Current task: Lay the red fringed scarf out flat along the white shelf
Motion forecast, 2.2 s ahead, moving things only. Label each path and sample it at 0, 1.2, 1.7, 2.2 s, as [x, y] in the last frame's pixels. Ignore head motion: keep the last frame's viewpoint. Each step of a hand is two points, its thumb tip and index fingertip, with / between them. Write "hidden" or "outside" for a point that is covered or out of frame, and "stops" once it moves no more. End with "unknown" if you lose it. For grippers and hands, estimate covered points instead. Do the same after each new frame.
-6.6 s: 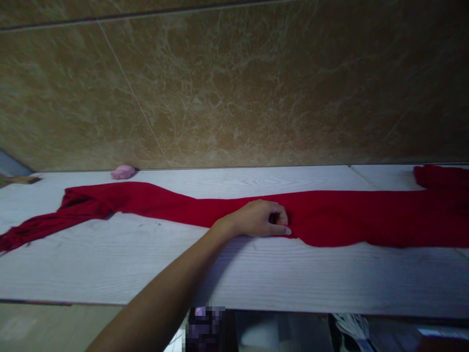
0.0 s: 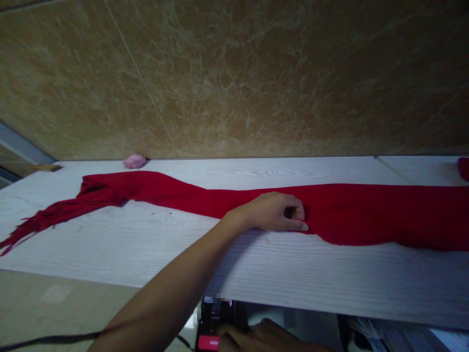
left hand: [306, 230]/[297, 225] [309, 229]/[298, 226] [310, 218]/[303, 217] [193, 190]/[196, 185]

